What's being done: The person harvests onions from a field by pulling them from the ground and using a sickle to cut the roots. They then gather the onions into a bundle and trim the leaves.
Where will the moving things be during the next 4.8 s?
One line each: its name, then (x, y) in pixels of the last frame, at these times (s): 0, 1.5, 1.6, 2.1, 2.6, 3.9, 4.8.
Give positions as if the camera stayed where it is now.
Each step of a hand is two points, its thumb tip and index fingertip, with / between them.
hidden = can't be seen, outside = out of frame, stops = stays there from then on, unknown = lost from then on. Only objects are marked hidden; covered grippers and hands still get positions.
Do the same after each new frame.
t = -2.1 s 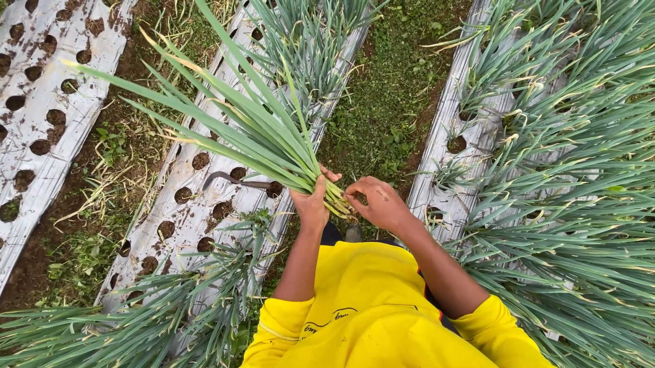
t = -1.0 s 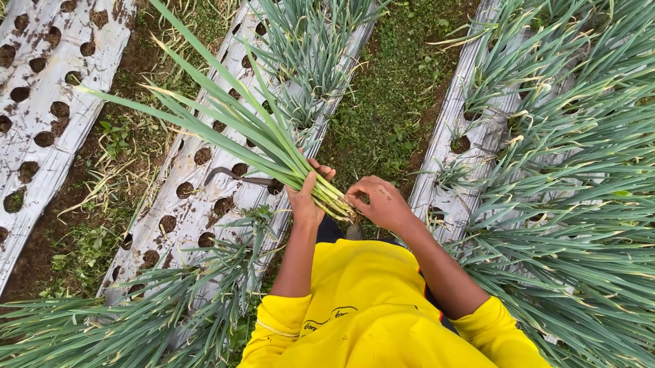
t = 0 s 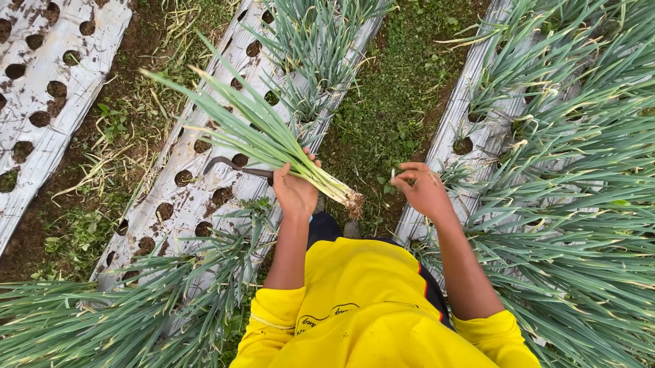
bunch of green onions: (271, 146) (281, 142) (279, 144) (288, 140) (289, 137) (273, 141) (274, 149)
left hand: (291, 164)/(296, 148) (314, 176)/(296, 150) (310, 177)/(293, 153) (320, 182)/(300, 153) (321, 183)/(304, 154) (284, 168)/(302, 155) (318, 184)/(305, 144)
right hand: (394, 185)/(392, 176) (368, 187)/(365, 188) (375, 186)/(373, 185) (348, 209)/(340, 202) (345, 214)/(340, 210) (387, 199)/(381, 184) (335, 193)/(329, 182)

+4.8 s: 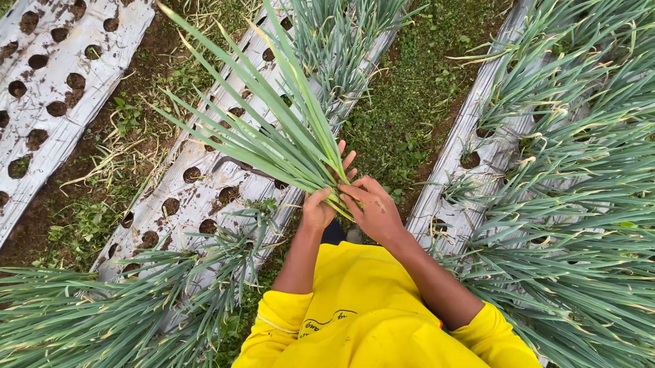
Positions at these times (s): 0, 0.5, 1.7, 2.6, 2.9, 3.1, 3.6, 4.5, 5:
bunch of green onions: (292, 148) (303, 145) (297, 149) (322, 142) (327, 139) (339, 139) (361, 178) (363, 154) (336, 142)
left hand: (332, 185)/(321, 145) (334, 196)/(333, 152) (327, 198)/(326, 157) (337, 192)/(334, 164) (336, 194)/(324, 174) (335, 193)/(321, 170) (330, 202)/(330, 177) (348, 209)/(327, 170) (339, 174)/(328, 163)
right hand: (347, 195)/(342, 184) (344, 195)/(341, 192) (348, 195)/(343, 190) (376, 180)/(375, 180) (397, 182)/(393, 181) (402, 196)/(399, 192) (421, 186)/(416, 177) (363, 197)/(366, 184) (366, 164)/(368, 155)

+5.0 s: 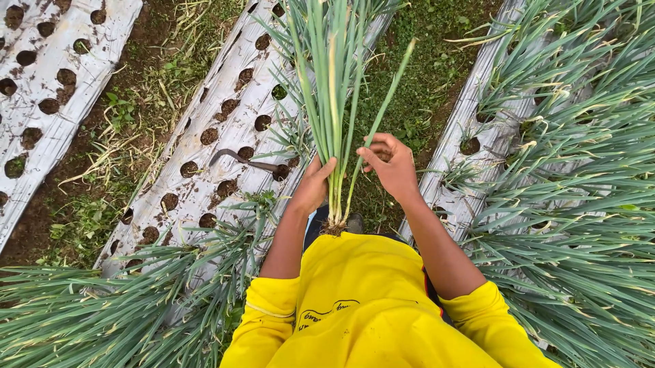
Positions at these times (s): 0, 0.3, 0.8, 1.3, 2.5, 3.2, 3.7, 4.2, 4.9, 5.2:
bunch of green onions: (332, 128) (330, 127) (312, 117) (290, 119) (260, 123) (309, 125) (344, 138) (355, 184) (351, 198) (351, 196)
single onion leaf: hidden hidden hidden (431, 196) (395, 139) (355, 154) stops
left hand: (335, 161)/(325, 150) (331, 159)/(321, 151) (331, 149)/(316, 138) (305, 139)/(297, 141) (285, 147)/(280, 135) (307, 173)/(304, 160) (322, 183)/(309, 159) (335, 207)/(333, 184) (339, 217)/(330, 196) (333, 218)/(322, 198)
right hand: (362, 149)/(365, 140) (354, 158)/(358, 153) (346, 167)/(348, 158) (360, 196)/(365, 192) (393, 180)/(406, 172) (366, 248)/(363, 248) (372, 211)/(370, 204) (383, 170)/(380, 161) (374, 171)/(377, 168) (413, 118)/(415, 116)

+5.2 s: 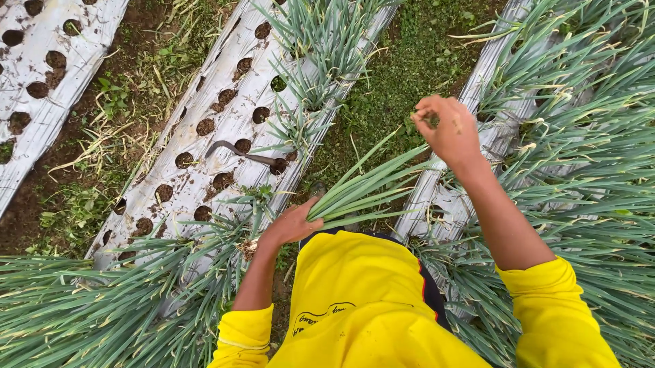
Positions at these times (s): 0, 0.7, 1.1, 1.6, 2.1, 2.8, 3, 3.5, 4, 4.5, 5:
bunch of green onions: (348, 197) (350, 200) (353, 201) (343, 174) (340, 178) (345, 183) (347, 184) (351, 184) (348, 181) (332, 182) (343, 186)
left hand: (329, 220)/(319, 198) (326, 224)/(318, 202) (332, 221)/(322, 199) (306, 211)/(306, 192) (301, 213)/(307, 193) (307, 217)/(311, 192) (308, 217)/(312, 193) (313, 215)/(319, 196) (313, 215)/(321, 199) (305, 216)/(310, 202) (305, 217)/(312, 199)
right hand: (415, 121)/(416, 119) (395, 148)/(398, 148) (397, 138)/(399, 139) (430, 119)/(430, 116) (390, 151)/(390, 148) (385, 164)/(388, 159) (390, 167)/(394, 160) (389, 163)/(392, 154) (393, 151)/(394, 151) (420, 124)/(420, 126) (379, 168)/(377, 159)

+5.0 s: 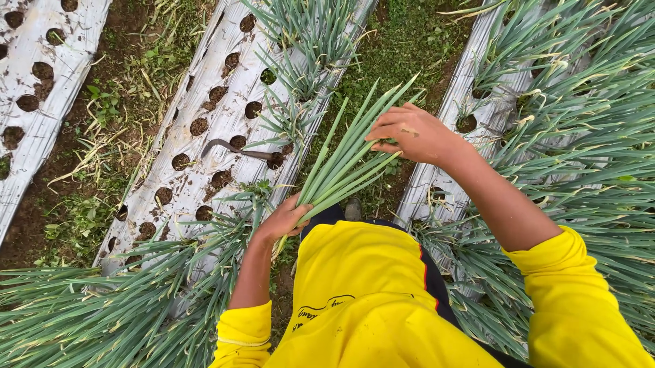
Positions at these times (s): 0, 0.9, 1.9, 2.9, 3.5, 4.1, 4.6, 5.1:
bunch of green onions: (338, 172) (339, 167) (331, 166) (319, 168) (335, 177) (343, 179) (350, 186) (282, 178)
left hand: (302, 205)/(308, 188) (311, 202)/(317, 188) (304, 203)/(312, 194) (298, 206)/(311, 210) (303, 216)/(298, 195) (308, 217)/(306, 195) (316, 217)/(323, 201) (275, 210)/(283, 209)
right hand: (371, 149)/(369, 140) (371, 137)/(381, 137) (378, 145)/(386, 144) (363, 153)/(367, 152) (399, 94)/(399, 94) (395, 123)/(399, 123) (391, 122)/(404, 118) (409, 111)/(405, 109)

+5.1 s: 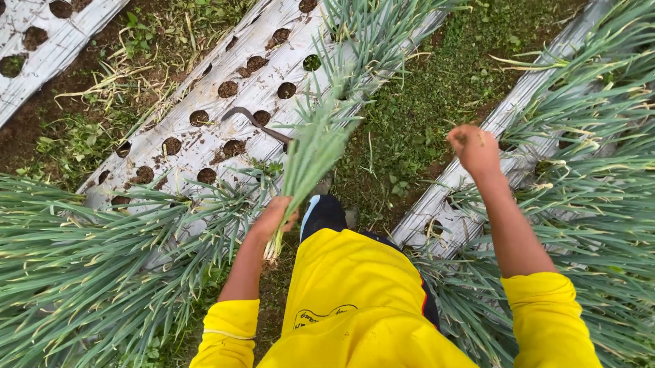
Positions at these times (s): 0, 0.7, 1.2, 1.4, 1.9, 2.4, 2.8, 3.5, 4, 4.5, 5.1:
bunch of green onions: (305, 169) (238, 134) (227, 140) (228, 136) (238, 115) (250, 107) stops
sickle: (258, 126) (258, 126) (255, 124) (256, 130) (308, 161) (322, 172) (348, 176) (356, 145) (395, 150) (418, 175) (413, 180)
small green onion plant: (320, 118) (320, 118) (320, 118) (320, 118) (320, 118) (320, 118) (320, 118) (320, 118) (320, 118) (320, 118) (294, 107)
left hand: (293, 199)/(300, 200) (255, 143)/(246, 142) (245, 151)/(241, 154) (247, 139)/(239, 146) (248, 124)/(236, 136) (269, 174)/(272, 172) (362, 189)/(354, 190) (364, 186)/(354, 174) (386, 201)/(382, 187) (363, 166)/(362, 163) (321, 139)/(315, 119)
right hand: (450, 145)/(447, 142) (303, 175)/(301, 169) (279, 148)/(281, 141) (278, 153)/(282, 149) (327, 199)/(333, 199) (347, 215)/(355, 213) (353, 213)/(359, 210) (372, 201)/(370, 198) (373, 207)/(377, 192) (386, 215)/(388, 216) (383, 221)/(384, 221)

